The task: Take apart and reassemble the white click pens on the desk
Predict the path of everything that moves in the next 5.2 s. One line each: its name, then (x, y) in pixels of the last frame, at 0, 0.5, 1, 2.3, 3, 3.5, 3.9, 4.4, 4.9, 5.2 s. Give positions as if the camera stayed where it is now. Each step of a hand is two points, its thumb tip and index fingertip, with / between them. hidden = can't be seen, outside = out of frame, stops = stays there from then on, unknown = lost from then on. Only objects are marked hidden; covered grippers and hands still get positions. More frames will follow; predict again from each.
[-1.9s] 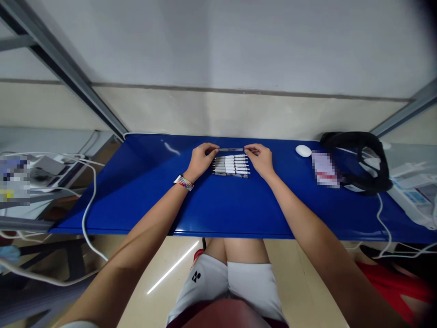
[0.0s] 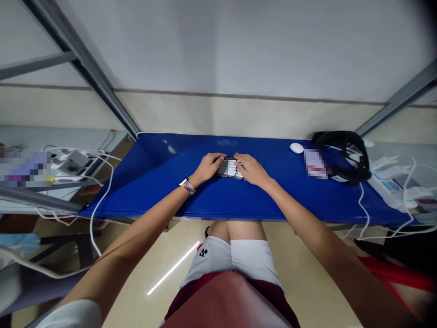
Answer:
dark grey click pen: hidden (230, 179) (231, 180) (231, 181) (236, 148) (235, 146) (233, 146) stops
left hand: (223, 157)/(229, 158) (218, 149)/(225, 148) (214, 150)/(225, 151) unknown
right hand: (235, 163)/(230, 156) (243, 156)/(240, 151) (243, 155)/(237, 152) (235, 184)/(233, 184) (246, 145)/(245, 150) (246, 144)/(246, 143) stops

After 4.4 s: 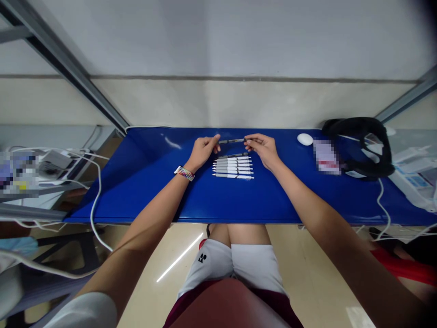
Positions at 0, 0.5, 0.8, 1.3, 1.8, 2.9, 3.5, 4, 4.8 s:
left hand: (222, 136)/(220, 149) (217, 132)/(211, 155) (214, 130)/(209, 154) (212, 130)/(209, 153) (214, 133)/(213, 140) (213, 137)/(212, 134) (214, 138)/(212, 135) (214, 138)/(213, 134) (220, 140)/(219, 138)
right hand: (245, 141)/(245, 138) (244, 142)/(243, 139) (246, 140)/(245, 139) (243, 144)/(242, 140) (251, 138)/(251, 138) (255, 136)/(256, 132) (255, 136)/(257, 133) (255, 135)/(257, 133) (251, 138)/(251, 135)

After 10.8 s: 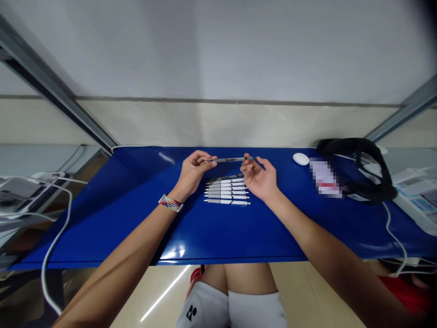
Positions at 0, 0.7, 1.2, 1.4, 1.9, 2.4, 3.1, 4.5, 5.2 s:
dark grey click pen: (230, 159) (226, 162) (228, 174) (228, 174) (226, 175) (227, 176) (227, 176) (223, 176) (223, 175)
left hand: (217, 165)/(210, 159) (216, 165)/(209, 161) (217, 176)/(220, 176) (216, 177)/(220, 177) (214, 163)/(219, 164) (215, 169)/(220, 169) (213, 171)/(220, 173) (208, 168)/(215, 172) (210, 169)/(215, 173)
right hand: (254, 158)/(248, 155) (242, 163)/(239, 159) (242, 171)/(235, 172) (242, 171)/(236, 174) (241, 170)/(236, 164) (237, 180)/(233, 171) (237, 183)/(232, 173) (237, 175)/(229, 170) (233, 175)/(228, 172)

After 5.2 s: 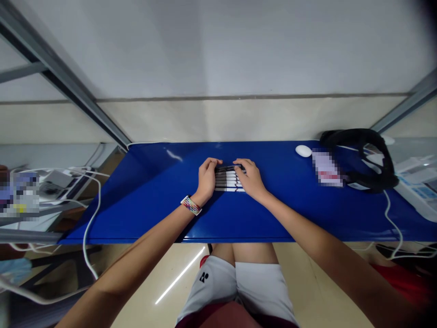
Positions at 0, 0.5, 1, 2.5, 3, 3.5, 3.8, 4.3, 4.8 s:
left hand: (216, 161)/(221, 165) (215, 156)/(221, 161) (217, 155)/(223, 158) (203, 152)/(202, 148) (206, 153)/(197, 144) stops
right hand: (237, 166)/(232, 164) (238, 158)/(232, 161) (237, 159)/(232, 161) (256, 155)/(251, 149) (253, 154)/(249, 147) stops

